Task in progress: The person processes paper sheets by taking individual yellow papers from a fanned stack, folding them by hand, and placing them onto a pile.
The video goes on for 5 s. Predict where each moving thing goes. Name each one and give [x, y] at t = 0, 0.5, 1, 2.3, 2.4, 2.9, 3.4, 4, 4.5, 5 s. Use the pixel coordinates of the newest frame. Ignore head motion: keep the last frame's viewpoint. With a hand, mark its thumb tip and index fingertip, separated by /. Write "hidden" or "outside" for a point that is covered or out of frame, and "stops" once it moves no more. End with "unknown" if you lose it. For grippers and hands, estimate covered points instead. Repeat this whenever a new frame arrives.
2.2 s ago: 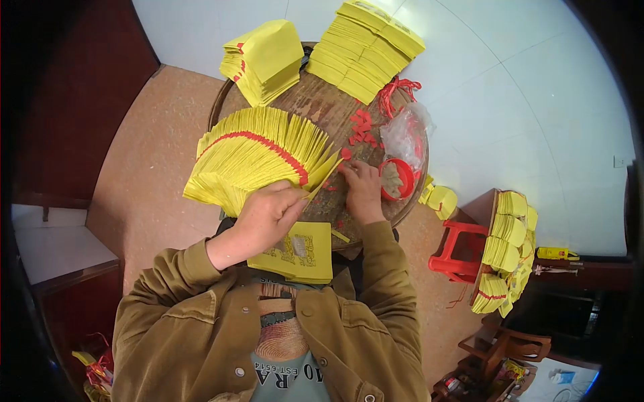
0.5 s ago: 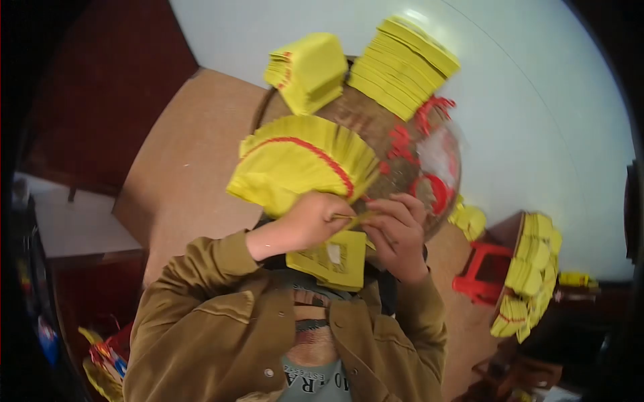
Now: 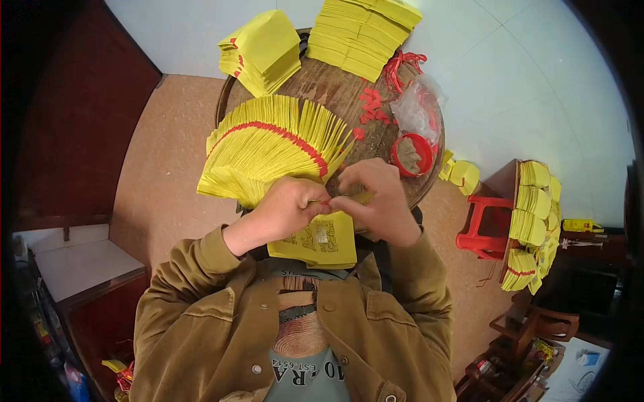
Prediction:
yellow paper sheet: [337, 203] [333, 202] [344, 188] hidden hidden hidden hidden hidden hidden hidden
yellow paper sheet: [320, 239] [320, 239] [320, 239] [329, 231] [325, 231] [343, 197] [335, 166] [337, 167] [333, 172] [331, 197]
left hand: [321, 213]/[320, 209] [322, 205]/[322, 201] [330, 207]/[337, 191] [329, 209]/[325, 208] [325, 206]/[322, 205] [320, 206]/[320, 206] [313, 191]/[316, 188] [314, 191]/[319, 187] [315, 189]/[320, 185] [324, 203]/[327, 199]
right hand: [341, 204]/[341, 196] [334, 209]/[335, 187] [353, 194]/[349, 180] [348, 214]/[350, 207] [350, 216]/[351, 206] [346, 199]/[344, 181] [362, 148]/[362, 137] [355, 175]/[355, 164] [359, 176]/[356, 170] [330, 202]/[333, 189]

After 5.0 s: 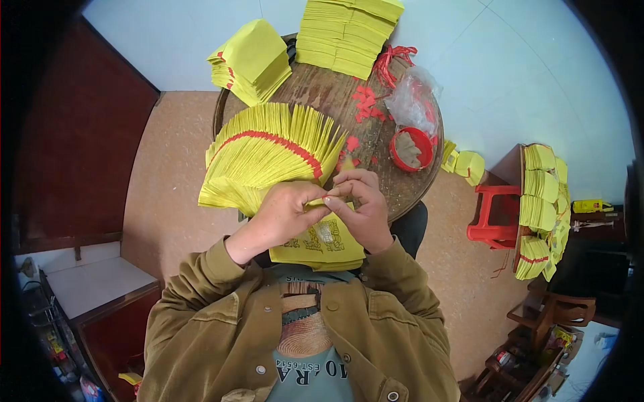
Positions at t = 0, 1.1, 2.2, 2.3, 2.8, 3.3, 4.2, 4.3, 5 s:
yellow paper sheet: [322, 237] [322, 237] [329, 225] [331, 223] [326, 233] [342, 197] [331, 172] [329, 168] [327, 195]
narrow yellow strip: hidden hidden [366, 218] [353, 235] [342, 205] [348, 207] [360, 210] [362, 210] hidden
left hand: [321, 205]/[324, 200] [325, 203]/[325, 202] [323, 220]/[335, 200] [322, 229]/[336, 209] [316, 204]/[318, 201] [320, 207]/[320, 207] unknown
right hand: [328, 204]/[330, 191] [347, 205]/[348, 189] [338, 252]/[338, 241] [343, 242]/[344, 234] [349, 213]/[348, 206] [355, 193]/[356, 176] [358, 176]/[356, 163] [361, 173]/[360, 161] [334, 203]/[334, 197]

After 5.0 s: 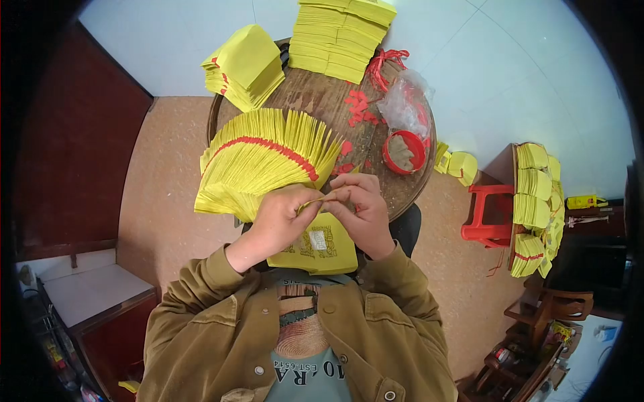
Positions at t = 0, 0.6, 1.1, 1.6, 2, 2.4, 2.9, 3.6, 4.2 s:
yellow paper sheet: [322, 200] [341, 210] [342, 212] [344, 198] hidden hidden hidden hidden hidden
yellow paper sheet: [318, 242] [318, 242] [318, 242] [318, 242] [326, 244] [322, 231] [330, 228] [325, 231] [336, 208]
left hand: [313, 208]/[318, 202] [324, 216]/[321, 209] [326, 207]/[322, 208] [327, 229]/[338, 215] [325, 223]/[333, 203] [326, 226]/[330, 208] [328, 238]/[331, 216] [316, 214]/[313, 215] [318, 222]/[310, 225]
right hand: [329, 207]/[329, 202] [339, 212]/[342, 188] [336, 217]/[336, 196] [351, 200]/[349, 188] [342, 222]/[343, 210] [331, 260]/[330, 246] [344, 234]/[346, 229] [346, 215]/[344, 208] [337, 210]/[335, 198]

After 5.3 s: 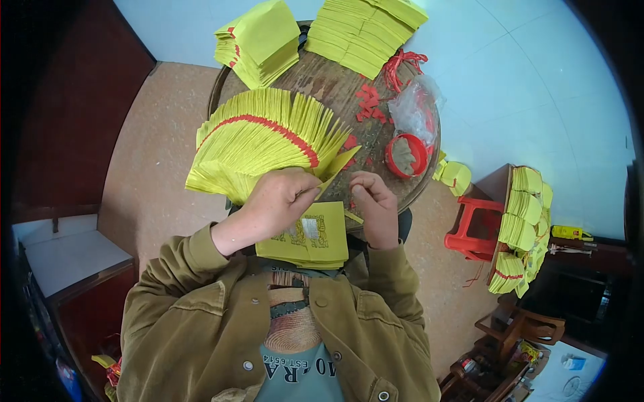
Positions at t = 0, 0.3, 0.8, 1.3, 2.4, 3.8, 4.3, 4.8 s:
yellow paper sheet: [334, 171] [336, 187] [339, 204] [340, 209] [337, 205] [325, 182] hidden hidden
yellow paper sheet: [310, 230] [310, 230] [310, 230] [310, 230] [310, 230] [310, 230] [317, 228] [325, 211]
stack of printed yellow sheets: [307, 240] [307, 240] [307, 240] [307, 240] [307, 240] [307, 240] [322, 244] [332, 222]
left hand: [311, 193]/[313, 192] [314, 205]/[317, 201] [316, 216]/[320, 209] [323, 209]/[323, 204] [320, 215]/[325, 202] [289, 192]/[281, 180] [302, 243]/[304, 239] [311, 216]/[303, 212]
right hand: [350, 193]/[350, 184] [329, 206]/[331, 195] [346, 207]/[354, 185] [330, 215]/[338, 194] [346, 214]/[347, 197] [321, 221]/[322, 211] [324, 179]/[325, 159] [346, 215]/[345, 208]

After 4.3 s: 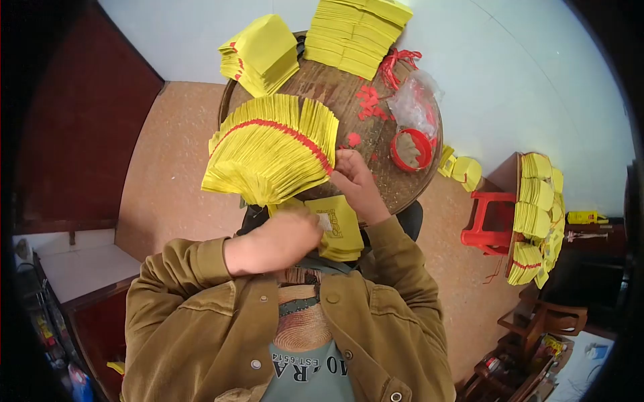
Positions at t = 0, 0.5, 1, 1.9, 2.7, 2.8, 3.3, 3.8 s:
yellow paper sheet: [327, 223] [334, 205] [338, 196] [338, 188] [332, 153] [336, 158] [338, 189] [341, 189]
stack of printed yellow sheets: [332, 236] [339, 214] [353, 214] [316, 232] stops
left hand: [312, 236]/[313, 232] [318, 207]/[311, 205] [333, 207]/[330, 193] [320, 195]/[314, 198] [310, 172]/[312, 172] [311, 176]/[315, 174] [323, 196]/[324, 193] [325, 194]/[324, 188]
right hand: [330, 174]/[329, 155] [353, 206]/[351, 199] [350, 192]/[349, 190] [341, 189]/[337, 175] [365, 161]/[365, 153] [363, 170]/[362, 162] [336, 190]/[337, 180] [337, 195]/[338, 174]

